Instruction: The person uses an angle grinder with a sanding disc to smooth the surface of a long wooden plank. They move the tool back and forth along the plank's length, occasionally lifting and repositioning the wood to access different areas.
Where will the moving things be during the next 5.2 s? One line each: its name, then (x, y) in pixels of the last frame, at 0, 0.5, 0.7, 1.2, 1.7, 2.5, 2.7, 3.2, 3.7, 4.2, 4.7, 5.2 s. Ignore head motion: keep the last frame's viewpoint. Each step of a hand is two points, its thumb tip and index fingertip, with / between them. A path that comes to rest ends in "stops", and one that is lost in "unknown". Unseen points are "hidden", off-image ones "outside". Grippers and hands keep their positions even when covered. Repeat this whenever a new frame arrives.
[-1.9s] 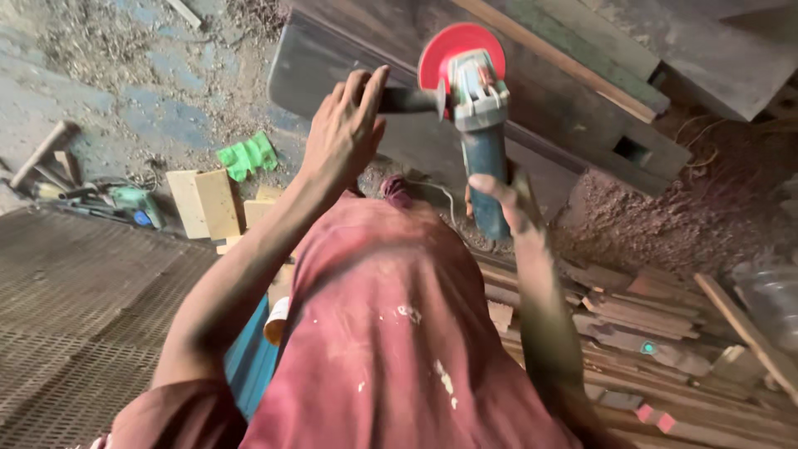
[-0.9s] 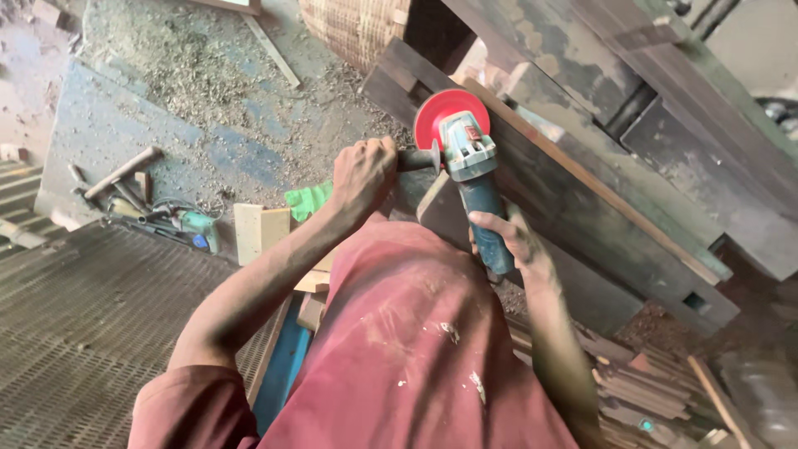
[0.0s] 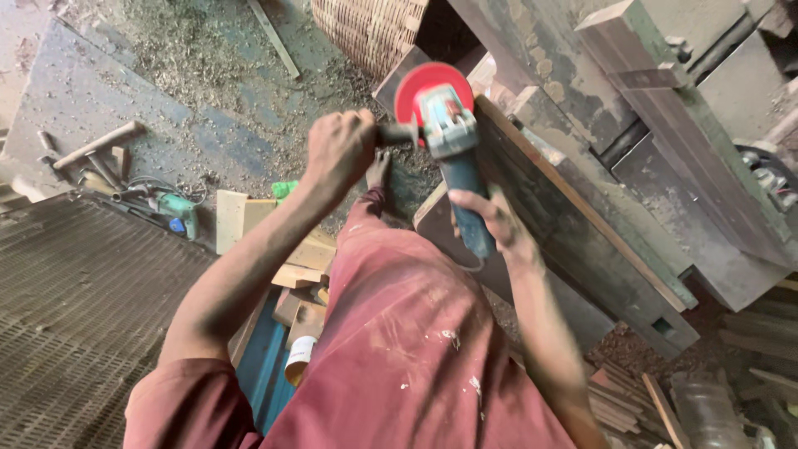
blue angle grinder with red sanding disc: (455, 157) (463, 168) (460, 156) (448, 139) (432, 155) (450, 147) (464, 169) (499, 211) (494, 232) (463, 219) (544, 276) (468, 197)
left hand: (364, 130)/(358, 137) (374, 133)/(370, 138) (364, 124)/(362, 133) (356, 109)/(352, 113) (339, 135)/(333, 147) (356, 120)/(351, 129) (372, 140)/(369, 146) (417, 175)/(413, 174) (413, 201)/(409, 199) (381, 197)/(374, 200) (476, 234)/(479, 231) (402, 153)/(390, 156)
right hand: (459, 198)/(455, 200) (465, 206)/(461, 208) (462, 198)/(458, 201) (452, 178)/(450, 185) (439, 193)/(440, 201) (457, 190)/(454, 194) (469, 210)/(463, 210) (499, 251)/(492, 244) (493, 269)/(491, 254) (471, 265)/(466, 257) (539, 310)/(531, 299) (473, 240)/(465, 234)

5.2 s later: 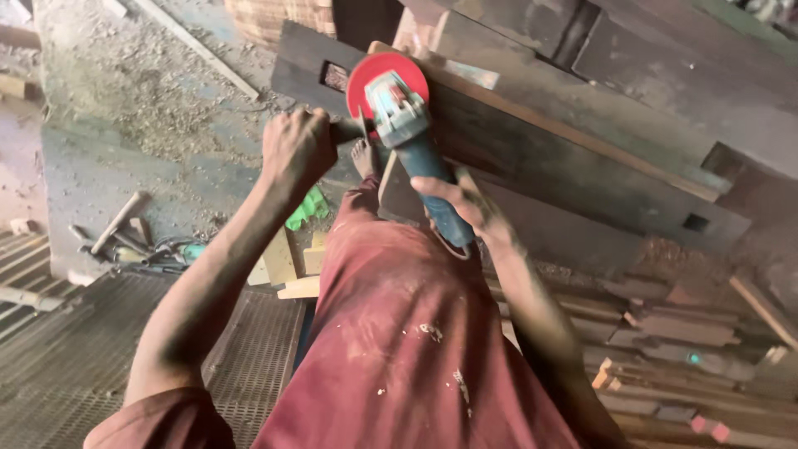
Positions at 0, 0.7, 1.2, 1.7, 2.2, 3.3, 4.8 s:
blue angle grinder with red sanding disc: (409, 145) (563, 230) (447, 180) (633, 266) (456, 208) (476, 190) (475, 185)
left hand: (331, 126)/(321, 133) (492, 194)/(495, 193) (370, 155)/(362, 161) (570, 222)/(572, 220) (373, 199)/(370, 206) (396, 187)/(396, 192) (393, 173)/(388, 174)
right hand: (421, 185)/(422, 184) (558, 261)/(546, 257) (465, 218)/(456, 219) (636, 292)/(611, 295) (485, 246)/(476, 237) (494, 225)/(485, 222) (489, 216)/(480, 220)

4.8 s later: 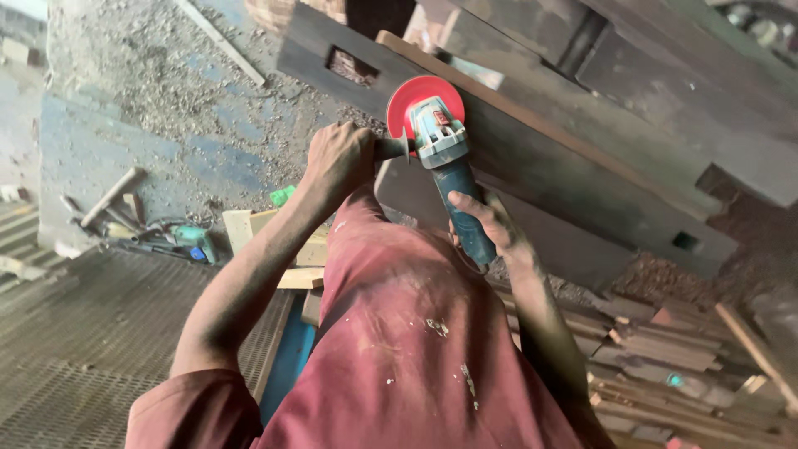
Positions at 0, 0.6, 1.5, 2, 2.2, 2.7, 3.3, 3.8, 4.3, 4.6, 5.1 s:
blue angle grinder with red sanding disc: (448, 167) (545, 227) (624, 279) (499, 229) (601, 282) (635, 301) (593, 281) (671, 318) (496, 216) (646, 297) (632, 290)
left hand: (367, 151)/(362, 152) (467, 185)/(465, 186) (557, 233)/(555, 235) (429, 201)/(414, 213) (519, 249)/(518, 247) (555, 265)/(555, 265) (513, 248)/(513, 246) (604, 271)/(603, 271) (425, 198)/(414, 199) (565, 252)/(571, 251) (559, 251)/(560, 251)
right hand: (456, 197)/(452, 204) (552, 258)/(537, 262) (625, 308)/(601, 299) (527, 282)/(509, 263) (618, 325)/(596, 308) (650, 342)/(623, 325) (617, 327)/(597, 307) (677, 350)/(650, 334) (535, 276)/(517, 247) (666, 340)/(638, 316) (644, 327)/(614, 317)

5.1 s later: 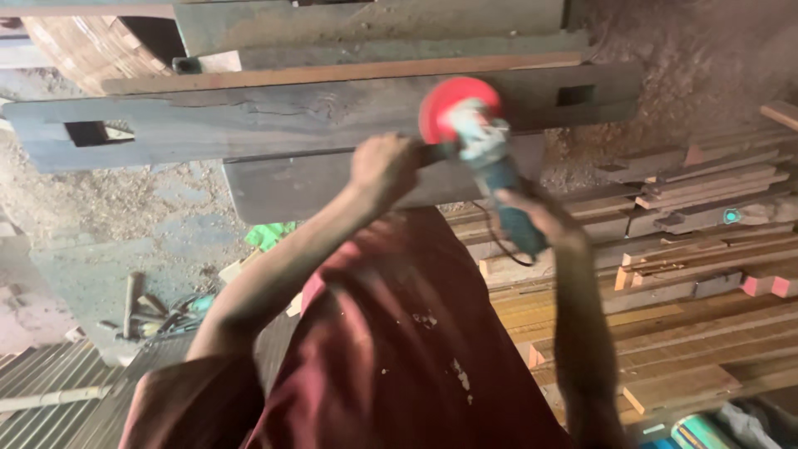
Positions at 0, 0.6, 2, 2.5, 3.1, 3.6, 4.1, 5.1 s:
blue angle grinder with red sanding disc: (487, 162) (476, 153) (699, 120) (650, 112) (690, 101) (619, 155) (668, 155) (659, 147)
left hand: (402, 165)/(409, 162) (392, 159)/(389, 157) (611, 106)/(612, 102) (561, 114)/(559, 113) (610, 90)/(610, 88) (527, 172)/(522, 177) (575, 169)/(569, 171) (571, 153)/(566, 154)
right hand: (499, 194)/(489, 199) (502, 185)/(491, 187) (718, 142)/(687, 152) (683, 140)/(641, 143) (710, 129)/(677, 145) (709, 181)/(638, 175) (709, 184)/(672, 181) (697, 174)/(661, 171)

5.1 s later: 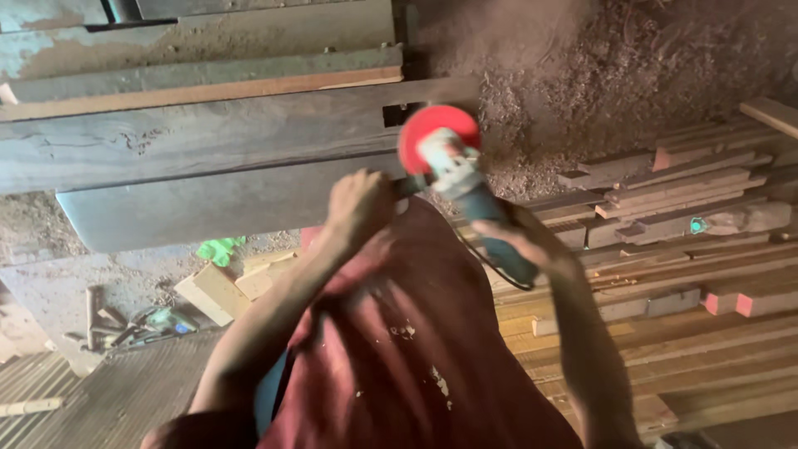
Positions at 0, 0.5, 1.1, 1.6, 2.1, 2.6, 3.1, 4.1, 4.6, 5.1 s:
blue angle grinder with red sanding disc: (465, 192) (496, 173) (461, 159) (395, 160) (457, 159) (497, 177) (506, 183) (349, 183) (326, 182) (395, 173)
left hand: (386, 196)/(384, 196) (449, 171)/(416, 153) (378, 146)/(377, 147) (316, 166)/(314, 166) (375, 154)/(374, 157) (417, 169)/(422, 165) (423, 172)/(426, 168) (279, 189)/(287, 185) (250, 194)/(260, 192) (319, 174)/(324, 173)
right hand: (477, 228)/(470, 218) (508, 204)/(500, 207) (469, 188)/(463, 191) (411, 197)/(411, 195) (472, 191)/(467, 196) (510, 203)/(501, 206) (514, 209)/(503, 212) (356, 213)/(363, 214) (331, 213)/(345, 212) (404, 203)/(405, 202)

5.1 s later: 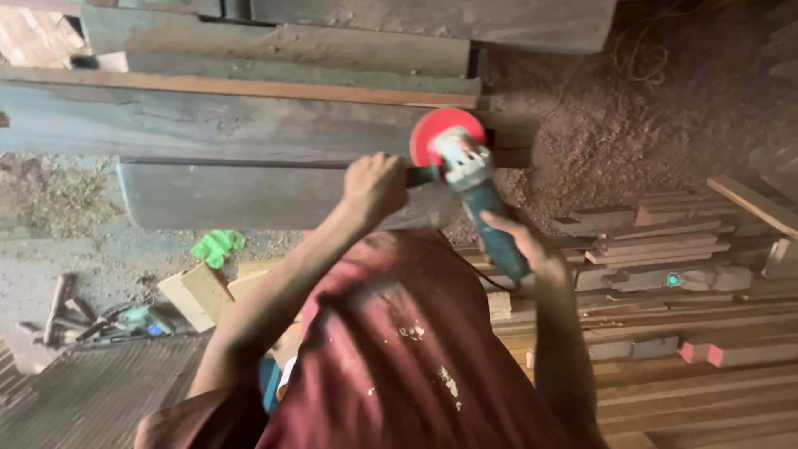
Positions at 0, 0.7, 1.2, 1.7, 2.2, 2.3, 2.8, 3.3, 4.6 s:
blue angle grinder with red sanding disc: (471, 188) (546, 217) (421, 214) (168, 185) (298, 197) (318, 208) (360, 94) (311, 59) (456, 311)
long dark wooden plank with two mortise holes: (256, 130) (256, 130) (256, 130) (256, 130) (256, 130) (256, 130) (256, 130) (256, 130) (261, 149)
left hand: (393, 180)/(395, 180) (484, 189)/(484, 189) (352, 199)/(357, 199) (119, 198)/(109, 215) (234, 196)/(240, 194) (281, 215)/(281, 200) (397, 262)/(395, 256) (348, 224)/(358, 211) outside
right hand: (486, 215)/(476, 215) (554, 246)/(537, 249) (430, 240)/(427, 248) (175, 230)/(200, 218) (307, 246)/(316, 239) (333, 256)/(339, 249) (361, 184)/(355, 152) (327, 152)/(318, 119) (395, 326)/(416, 290)

